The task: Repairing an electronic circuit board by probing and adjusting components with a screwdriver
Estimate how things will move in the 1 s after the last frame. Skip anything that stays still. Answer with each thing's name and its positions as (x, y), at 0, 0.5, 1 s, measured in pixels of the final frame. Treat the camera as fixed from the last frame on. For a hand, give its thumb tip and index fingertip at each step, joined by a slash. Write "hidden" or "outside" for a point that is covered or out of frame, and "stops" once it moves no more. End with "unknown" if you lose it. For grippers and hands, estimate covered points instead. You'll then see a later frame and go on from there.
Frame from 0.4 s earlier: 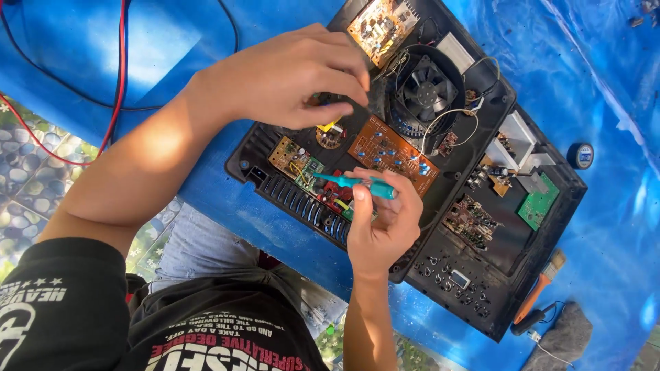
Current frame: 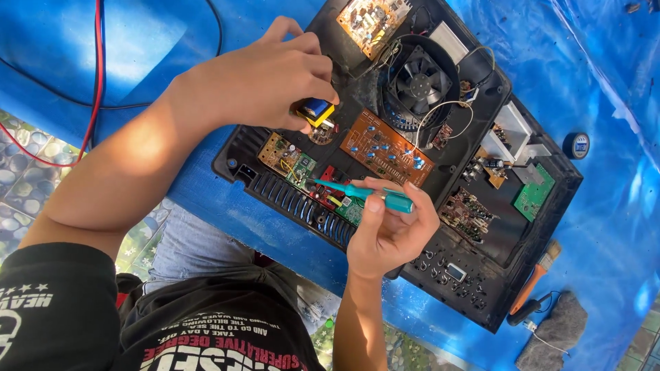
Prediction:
teal screwdriver: (366, 194) (371, 204) (373, 209)
small yellow and blue transformer: (317, 110) (325, 86) (336, 88)
left hand: (303, 134)/(331, 100) (328, 99)/(331, 83) (337, 92)/(329, 88)
right hand: (375, 200)/(405, 188) (381, 212)/(412, 199) (383, 217)/(413, 202)

